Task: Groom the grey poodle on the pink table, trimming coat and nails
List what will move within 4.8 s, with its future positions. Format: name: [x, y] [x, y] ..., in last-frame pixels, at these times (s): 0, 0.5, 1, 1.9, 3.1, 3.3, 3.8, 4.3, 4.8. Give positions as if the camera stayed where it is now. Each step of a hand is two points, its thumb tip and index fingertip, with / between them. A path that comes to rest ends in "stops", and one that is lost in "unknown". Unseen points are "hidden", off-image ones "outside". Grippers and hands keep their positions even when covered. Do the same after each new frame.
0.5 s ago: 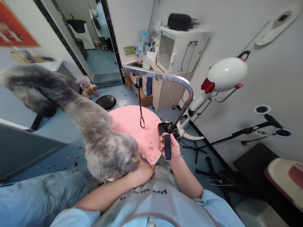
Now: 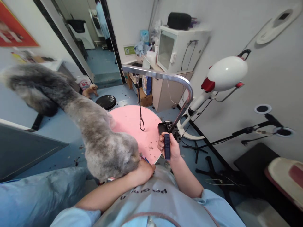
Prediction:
small dark blue pet trimmer: [167, 147] [166, 146] [166, 145] [164, 146] [159, 142] [157, 141] [156, 142] [157, 142] [161, 146]
right hand: [168, 132]/[163, 135] [166, 132]/[160, 134] [167, 132]/[160, 134] [166, 133]/[162, 132] [163, 134]/[162, 130] [159, 142]/[161, 134] [156, 146]/[158, 139] [157, 146]/[158, 139] [167, 134]/[160, 133]

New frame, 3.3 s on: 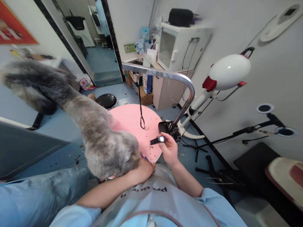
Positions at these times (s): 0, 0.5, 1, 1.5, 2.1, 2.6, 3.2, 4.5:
small dark blue pet trimmer: [157, 141] [157, 142] [157, 142] [161, 146] [161, 145] [161, 144] [163, 145] [158, 140]
right hand: [159, 142]/[161, 134] [156, 146]/[158, 139] [157, 146]/[159, 139] [168, 134]/[160, 133] [164, 135]/[161, 132] [164, 135]/[162, 131] [163, 134]/[161, 133] [157, 142]/[160, 137]

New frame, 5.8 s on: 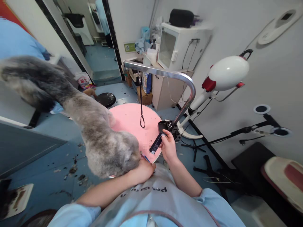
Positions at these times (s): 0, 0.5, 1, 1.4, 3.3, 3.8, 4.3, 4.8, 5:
small dark blue pet trimmer: [157, 144] [160, 140] [161, 139] [152, 138] [159, 138] [159, 137] [158, 142] [162, 145] [165, 146]
right hand: [162, 136]/[163, 131] [160, 135]/[159, 133] [161, 134]/[160, 133] [160, 136]/[160, 134] [156, 141]/[157, 136] [155, 141]/[157, 136] [155, 144]/[156, 137] [157, 146]/[164, 142] [160, 148]/[168, 144]

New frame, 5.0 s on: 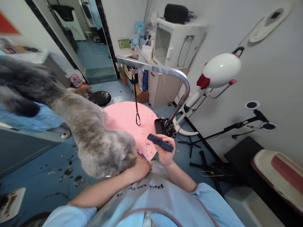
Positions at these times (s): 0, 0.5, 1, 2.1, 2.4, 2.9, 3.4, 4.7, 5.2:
small dark blue pet trimmer: [160, 143] [161, 149] [163, 152] [155, 146] [155, 145] [155, 145] [155, 146] [154, 149] [152, 140]
right hand: [155, 145]/[163, 141] [165, 141]/[153, 133] [165, 143]/[153, 132] [156, 147]/[155, 137] [153, 147]/[150, 139] [153, 148]/[151, 140] [153, 148]/[151, 138] [157, 144]/[154, 141] [159, 136]/[158, 135]

